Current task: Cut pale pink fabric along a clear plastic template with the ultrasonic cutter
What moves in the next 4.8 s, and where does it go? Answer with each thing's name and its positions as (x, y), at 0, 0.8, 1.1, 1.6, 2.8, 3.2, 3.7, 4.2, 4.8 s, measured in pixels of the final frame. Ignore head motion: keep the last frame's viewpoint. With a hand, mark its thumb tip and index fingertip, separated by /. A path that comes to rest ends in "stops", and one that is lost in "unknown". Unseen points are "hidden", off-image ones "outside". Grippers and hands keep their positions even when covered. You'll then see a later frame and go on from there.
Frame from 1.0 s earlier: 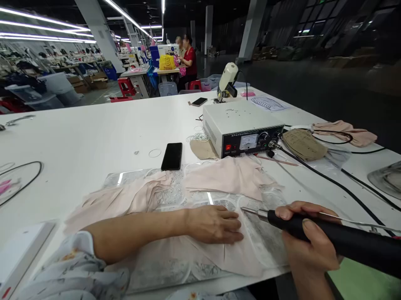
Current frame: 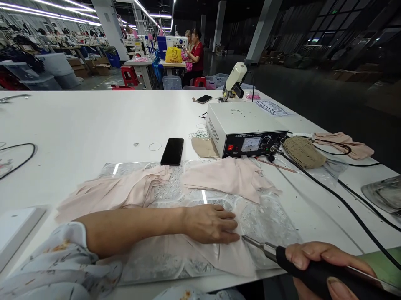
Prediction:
black handheld ultrasonic cutter: (338, 278) (332, 267) (329, 263) (329, 256) (358, 271) (355, 267) (344, 257) (359, 265) (298, 253)
left hand: (231, 243)/(236, 236) (232, 242)/(236, 237) (232, 242)/(236, 236) (232, 242)/(235, 237) (227, 243)/(235, 236) (229, 243)/(237, 233) (228, 243)/(235, 232) (225, 230)/(229, 222) (215, 222)/(213, 225)

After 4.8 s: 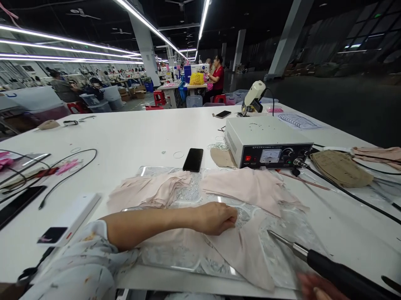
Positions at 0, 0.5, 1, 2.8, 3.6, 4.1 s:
pale pink fabric piece: (216, 242) (196, 245) (168, 225) (148, 193) hidden hidden
pale pink fabric piece: hidden hidden hidden hidden (219, 186) (239, 185)
left hand: (231, 226)/(229, 228) (227, 238)/(222, 237) (170, 200)/(169, 205) (124, 185)/(132, 183) (197, 192)/(201, 185) (221, 185)/(220, 189)

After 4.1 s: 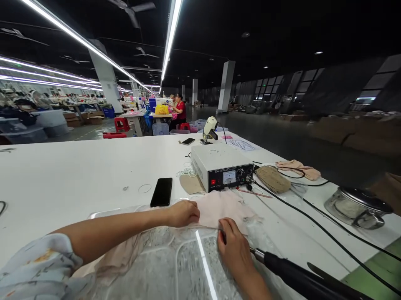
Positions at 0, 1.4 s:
pale pink fabric piece: (212, 213) (199, 245)
left hand: (196, 218)/(196, 223) (168, 268)/(175, 273)
right hand: (225, 231)/(218, 222) (220, 244)/(215, 243)

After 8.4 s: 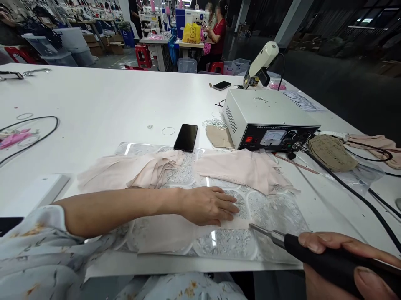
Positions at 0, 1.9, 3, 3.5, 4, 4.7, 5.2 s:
black handheld ultrasonic cutter: (345, 268) (325, 261) hidden hidden (360, 285) (347, 241) (338, 235)
pale pink fabric piece: (185, 229) (193, 222) (191, 224) (191, 222) (195, 224) (203, 222) (202, 225)
left hand: (220, 225)/(230, 226) (224, 227)/(243, 230) (223, 227)/(239, 230) (226, 226)/(241, 221) (218, 238)/(227, 219) (219, 230)/(226, 216) (222, 218)/(234, 209)
right hand: (343, 262)/(348, 252) (335, 258)/(329, 248) unknown

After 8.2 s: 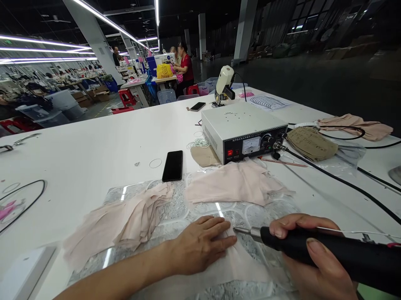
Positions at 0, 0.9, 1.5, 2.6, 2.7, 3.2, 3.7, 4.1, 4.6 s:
black handheld ultrasonic cutter: (329, 251) (344, 265) (357, 262) (359, 259) (354, 256) (345, 254) (397, 281) (397, 295) (386, 298)
pale pink fabric piece: (208, 273) (207, 274) (208, 273) (208, 274) (208, 274) (207, 275) (211, 281) (206, 267) (206, 266)
left hand: (228, 254)/(236, 240) (228, 255)/(234, 237) (227, 255)/(234, 240) (229, 256)/(240, 242) (230, 256)/(240, 242) (229, 256)/(239, 241) (234, 263)/(241, 242) (232, 287)/(241, 274) (236, 281)/(244, 259)
right hand: (305, 234)/(303, 227) (331, 248)/(320, 241) (333, 245)/(322, 237) (332, 240)/(323, 232) (326, 238)/(318, 232) (309, 236)/(306, 233) (364, 260)/(347, 248) (360, 268)/(346, 259) (362, 275)/(343, 265)

